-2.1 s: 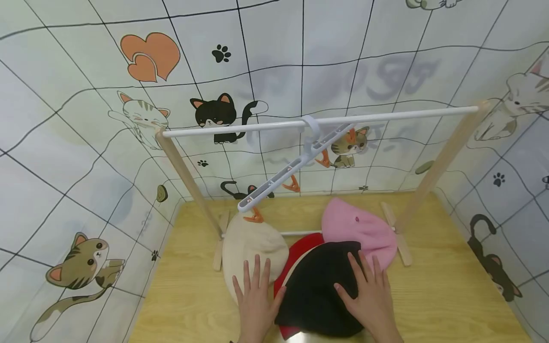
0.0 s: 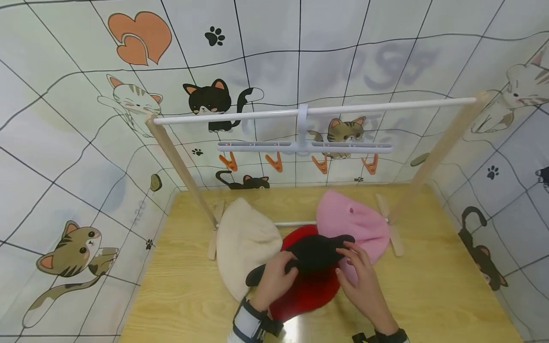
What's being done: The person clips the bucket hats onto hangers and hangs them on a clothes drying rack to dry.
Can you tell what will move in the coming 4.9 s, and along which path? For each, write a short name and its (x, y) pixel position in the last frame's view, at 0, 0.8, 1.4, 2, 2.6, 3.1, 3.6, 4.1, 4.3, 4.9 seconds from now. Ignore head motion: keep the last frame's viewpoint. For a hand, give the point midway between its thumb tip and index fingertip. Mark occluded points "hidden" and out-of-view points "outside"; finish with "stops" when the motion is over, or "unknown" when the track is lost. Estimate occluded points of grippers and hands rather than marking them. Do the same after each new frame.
black bucket hat: (309, 255) (273, 242) (251, 226) (242, 225) (238, 222) (229, 224) (227, 229) (224, 226) (225, 221) (224, 217)
left hand: (300, 266) (266, 232) (248, 217) (238, 213) (231, 209) (224, 210) (220, 215) (218, 210) (218, 207) (218, 199)
right hand: (342, 262) (334, 246) (328, 232) (298, 217) (267, 189) (254, 168) (240, 150) (235, 146) (233, 153) (224, 154)

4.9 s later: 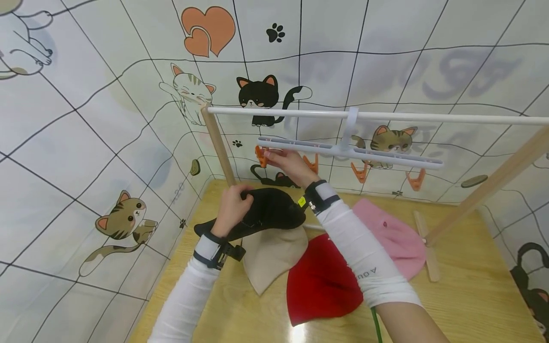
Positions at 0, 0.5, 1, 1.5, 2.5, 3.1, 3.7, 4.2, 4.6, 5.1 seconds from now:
black bucket hat: (260, 210) (259, 199) (260, 199) (258, 198) (254, 198) (250, 197) (241, 197) (243, 203) (245, 211) (250, 216)
white hanger with orange clips: (344, 152) (341, 152) (338, 154) (335, 154) (302, 133) stops
left hand: (255, 192) (254, 181) (255, 180) (251, 177) (245, 182) (237, 182) (226, 182) (230, 192) (236, 200) (245, 209)
right hand: (267, 148) (262, 154) (261, 158) (260, 159) (277, 172) (290, 204) (312, 229) (322, 236) (326, 238) (328, 242)

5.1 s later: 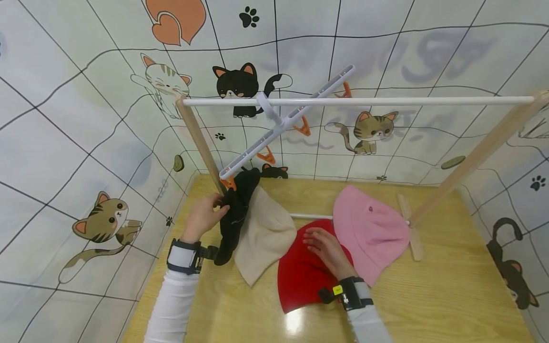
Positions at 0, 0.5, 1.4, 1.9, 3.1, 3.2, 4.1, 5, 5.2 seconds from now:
black bucket hat: (235, 211) (252, 208) stops
cream bucket hat: (263, 232) (263, 232) (263, 232) (270, 221) (267, 224) (267, 224) (264, 208) stops
left hand: (230, 203) (232, 210) (270, 236) (290, 238) (297, 244) (297, 243) (283, 219) (259, 210) (259, 207)
right hand: (314, 232) (318, 233) (325, 236) (326, 237) (324, 240) (325, 240) (323, 243) stops

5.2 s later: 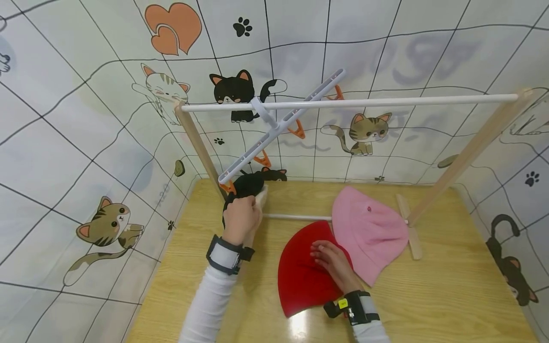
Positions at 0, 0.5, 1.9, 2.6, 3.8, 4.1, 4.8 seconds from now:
cream bucket hat: (259, 207) (262, 215) (276, 222) (278, 219) (273, 222) stops
left hand: (257, 209) (256, 208) (270, 202) (270, 199) stops
right hand: (320, 245) (322, 245) (321, 237) (308, 209) (275, 154) (268, 150) (268, 153)

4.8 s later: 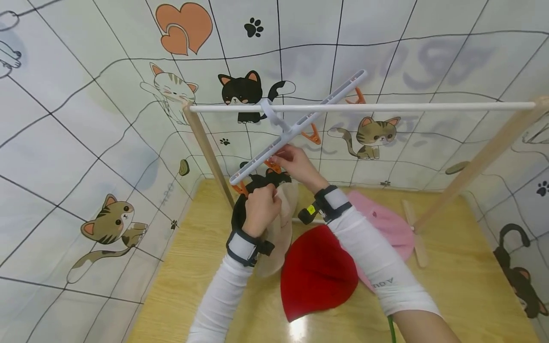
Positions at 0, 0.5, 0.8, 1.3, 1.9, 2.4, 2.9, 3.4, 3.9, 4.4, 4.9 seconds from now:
cream bucket hat: (280, 227) (280, 228) (279, 227) (279, 219) (280, 212) (279, 207) (278, 205) (280, 203) (278, 204) (274, 208) (280, 210)
left hand: (277, 199) (277, 197) (277, 193) (276, 187) (273, 184) (273, 179) (271, 178) (271, 176) (269, 173) (270, 175) (276, 177)
right hand: (275, 155) (275, 154) (272, 155) (272, 155) (270, 159) (270, 158) (271, 158) (272, 157) (271, 157) (294, 174) (306, 192)

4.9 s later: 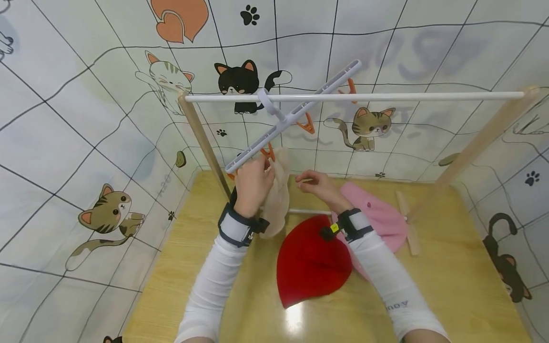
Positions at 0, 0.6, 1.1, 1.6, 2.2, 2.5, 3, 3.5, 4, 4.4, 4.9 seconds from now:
red bucket hat: (312, 261) (312, 261) (312, 261) (312, 261) (315, 255) (312, 255) (304, 253) (297, 250) (290, 245) (294, 232) (309, 222)
left hand: (273, 168) (297, 185) (322, 213) (341, 258) (345, 273) (346, 273) (342, 273) (332, 268) (319, 258) (310, 236) (304, 220)
right hand: (302, 183) (312, 195) (325, 193) (332, 197) (330, 206) (328, 207) (334, 217) (336, 219) (335, 219) (336, 212) (337, 203)

